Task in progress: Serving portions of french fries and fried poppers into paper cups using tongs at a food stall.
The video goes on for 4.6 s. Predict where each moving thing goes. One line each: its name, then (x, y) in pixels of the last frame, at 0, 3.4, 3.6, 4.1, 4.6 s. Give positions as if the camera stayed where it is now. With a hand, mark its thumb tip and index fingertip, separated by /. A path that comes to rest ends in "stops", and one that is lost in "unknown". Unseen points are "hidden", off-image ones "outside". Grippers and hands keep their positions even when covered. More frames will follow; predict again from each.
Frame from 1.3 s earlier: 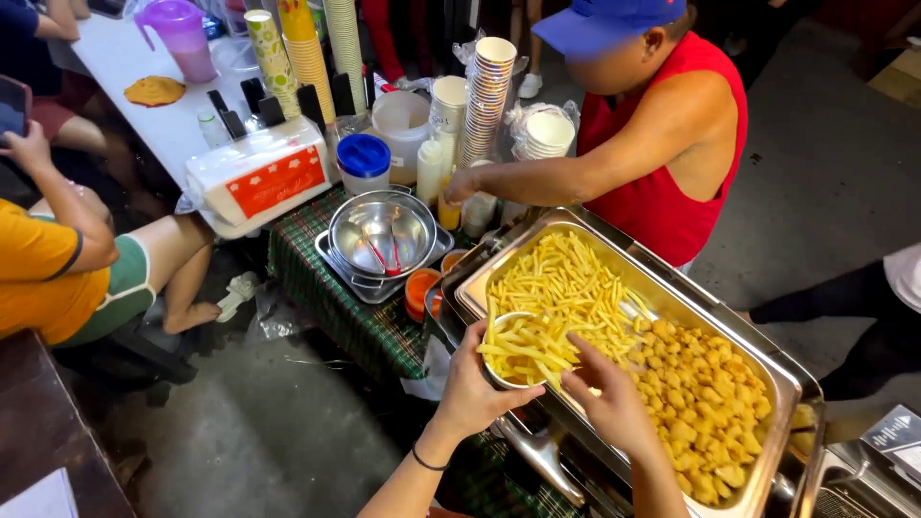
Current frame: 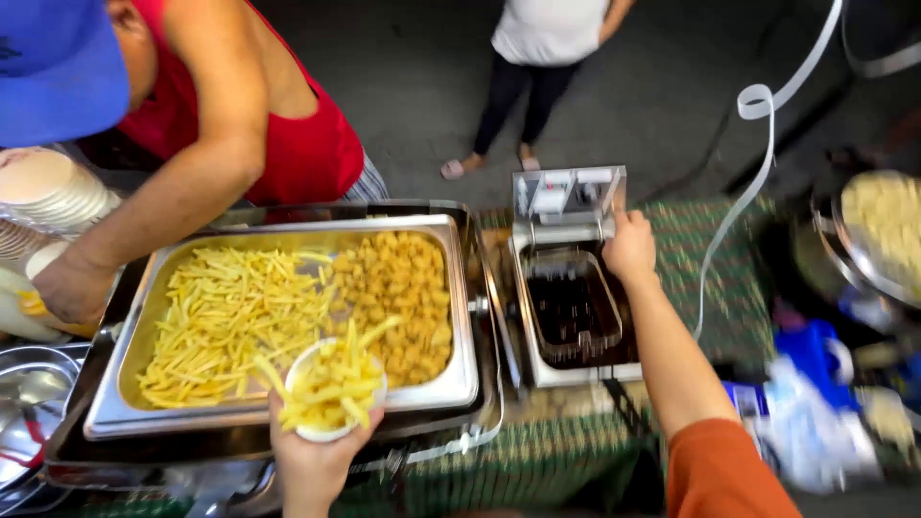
white paper cup: (334, 391) (627, 272) (583, 273) (467, 322) (438, 363)
portion of french fries: (332, 381) (594, 326) (580, 321) stops
left hand: (378, 418)/(304, 372) (607, 285)/(624, 248) (597, 307)/(578, 246) (503, 355)/(435, 302) (477, 395)/(405, 344)

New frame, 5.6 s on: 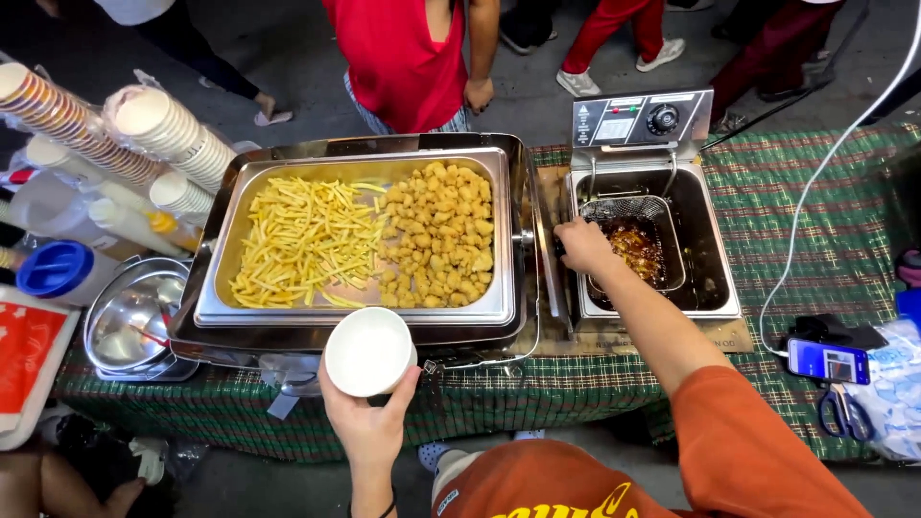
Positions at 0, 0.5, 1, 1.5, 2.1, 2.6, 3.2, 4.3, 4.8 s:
white paper cup: (370, 353) (394, 338) (546, 320) (615, 314) (601, 322) (617, 381) (495, 422) (438, 364) (448, 355)
steel fryer lid with black knob: (548, 245) (620, 213) (684, 224) (663, 229) (669, 241) (673, 253) (653, 246) (635, 241) hidden
left hand: (412, 371)/(338, 339) (433, 356)/(364, 320) (554, 360)/(537, 280) (617, 339)/(593, 291) (613, 338)/(600, 301) (617, 411)/(629, 348) (494, 454)/(500, 382) (455, 373)/(427, 361) (445, 386)/(413, 349)
right hand: (569, 257)/(557, 238) (641, 232)/(635, 204) (711, 242)/(687, 219) (687, 248)/(673, 234) (685, 246)/(671, 234) (693, 246)/(674, 234) (658, 236)/(653, 229) (649, 232)/(660, 200) unknown

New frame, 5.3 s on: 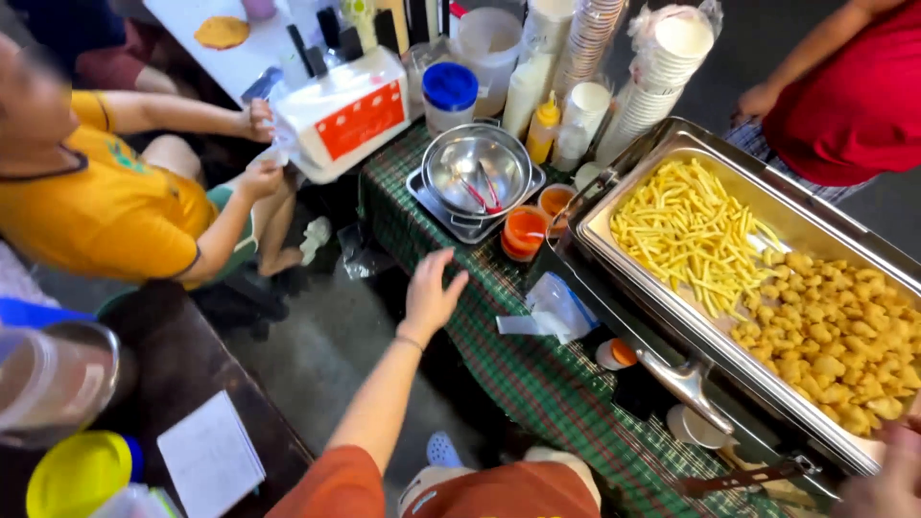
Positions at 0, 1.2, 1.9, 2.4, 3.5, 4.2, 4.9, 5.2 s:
purple and orange paper cup: hidden hidden hidden outside (692, 284) (695, 390) (746, 514) outside
purple and orange paper cup: hidden hidden hidden hidden hidden (749, 322) (782, 430) outside
purple and orange paper cup: hidden hidden hidden hidden hidden hidden (749, 436) outside
left hand: (465, 275)/(453, 253) outside outside outside (670, 297)/(733, 243) (735, 334)/(805, 319) (747, 409)/(737, 417) outside
right hand: (866, 466)/(888, 421) outside outside outside (626, 297)/(738, 307) (697, 440)/(703, 357) outside/(732, 466) outside

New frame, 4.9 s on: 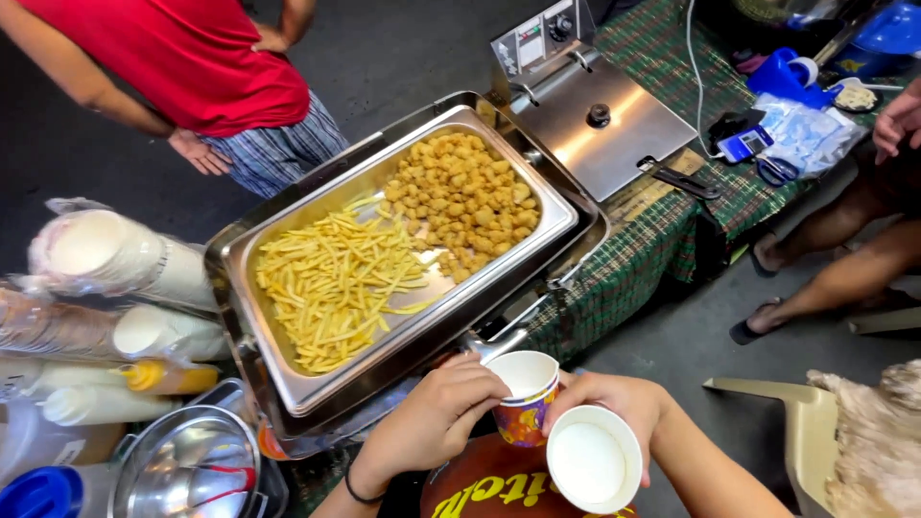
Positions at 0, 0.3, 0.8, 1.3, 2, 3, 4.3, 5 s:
purple and orange paper cup: (593, 459) (742, 406) (851, 336) (901, 309) outside (743, 289) (443, 347) (434, 321)
purple and orange paper cup: (522, 378) (667, 354) (762, 317) (790, 304) (672, 248) (613, 259) stops
purple and orange paper cup: (525, 411) (676, 373) (775, 332) (805, 322) (832, 307) (659, 305) (403, 287) (398, 257)
metal serving tongs: hidden hidden hidden hidden hidden hidden (567, 295) (798, 249)
left hand: (501, 399)/(507, 405) (626, 408)/(628, 403) (733, 357)/(730, 363) (748, 353)/(764, 362) (675, 266)/(669, 268) (681, 325)/(633, 282) (455, 385)/(428, 314) (446, 358)/(423, 290)
right hand: (651, 472)/(551, 433) (817, 416)/(694, 405) (890, 351)/(784, 353) outside/(833, 347) (898, 311)/(881, 328) (811, 316)/(698, 295) (580, 288)/(589, 275) (854, 293)/(809, 301)

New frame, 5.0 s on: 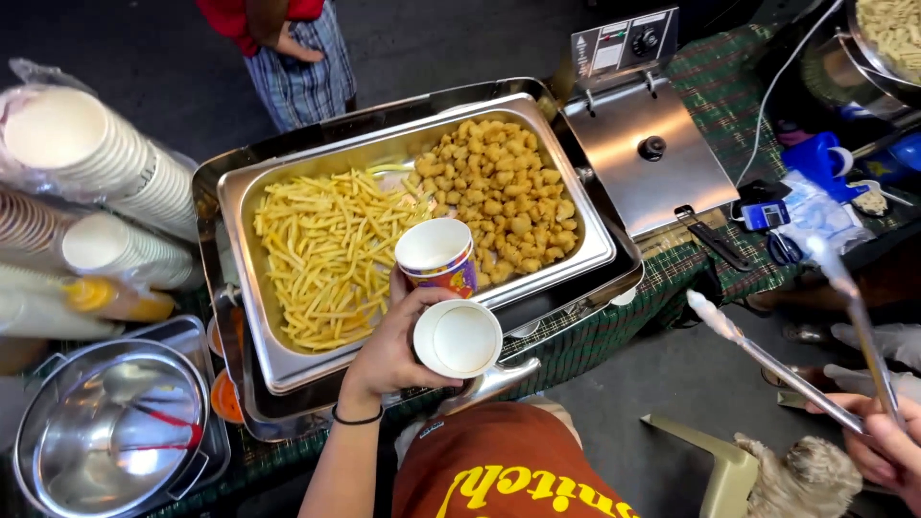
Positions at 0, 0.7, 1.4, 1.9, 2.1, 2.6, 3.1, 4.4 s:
purple and orange paper cup: (458, 338) (441, 350) (430, 349) (438, 326) (431, 304) (478, 272) (474, 261) (433, 282)
purple and orange paper cup: (436, 256) (408, 269) (389, 276) (419, 255) (416, 239) (474, 214) (482, 216) (413, 212)
metal serving tongs: (820, 353) (694, 235) (590, 234) (549, 226) (558, 203) (497, 199) (493, 212) (617, 215)
portion of fried poppers: hidden hidden hidden (514, 225) (520, 208) (472, 209) hidden (414, 206)
left hand: (462, 382)/(454, 301) (446, 393)/(430, 311) (436, 391)/(418, 315) (438, 367)/(442, 300) (429, 340)/(438, 279) (475, 308)/(471, 246) (467, 298)/(467, 233) (429, 319)/(422, 250)
right hand: (866, 414)/(812, 404) (696, 316)/(690, 283) (655, 242)/(629, 213) (611, 233)/(590, 209) (628, 211)/(614, 195) (557, 208)/(555, 196) (560, 214)/(558, 206) (662, 267)/(673, 225)

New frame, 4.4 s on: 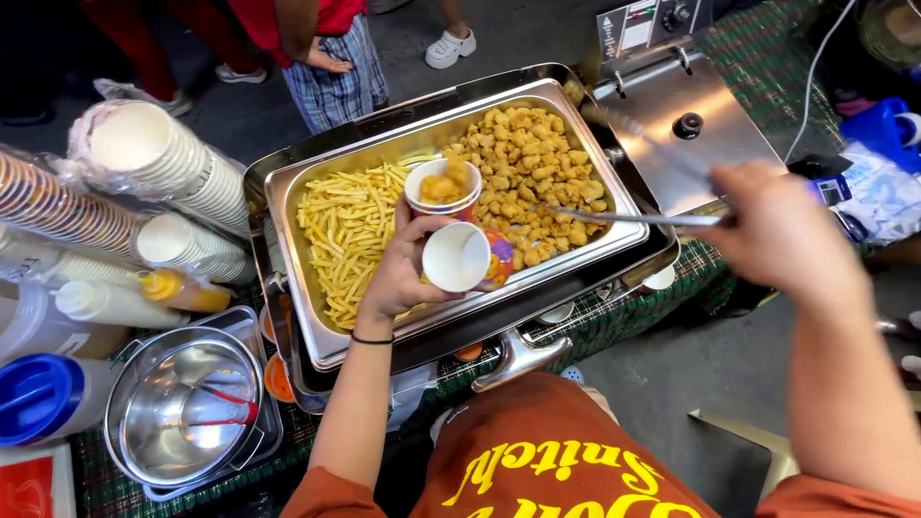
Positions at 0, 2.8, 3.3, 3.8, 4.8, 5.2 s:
purple and orange paper cup: (465, 258) outside outside stops
purple and orange paper cup: (443, 190) (511, 260) (489, 275) (463, 302) (420, 308) (408, 266)
metal serving tongs: (648, 184) (588, 217) (588, 217) (588, 217) (542, 253) (552, 219)
portion of fried poppers: (443, 184) (516, 247) (493, 264) (469, 294) (423, 298) (410, 256)
left hand: (461, 292)/(453, 227) outside (113, 216)/(17, 186) (500, 349)/(444, 265) (465, 332)/(392, 286) (440, 304)/(383, 236)
right hand: (697, 235)/(709, 191) (514, 311)/(529, 225) (479, 330)/(494, 259) (497, 337)/(505, 251) (583, 279)/(588, 247) (584, 247)/(597, 219)

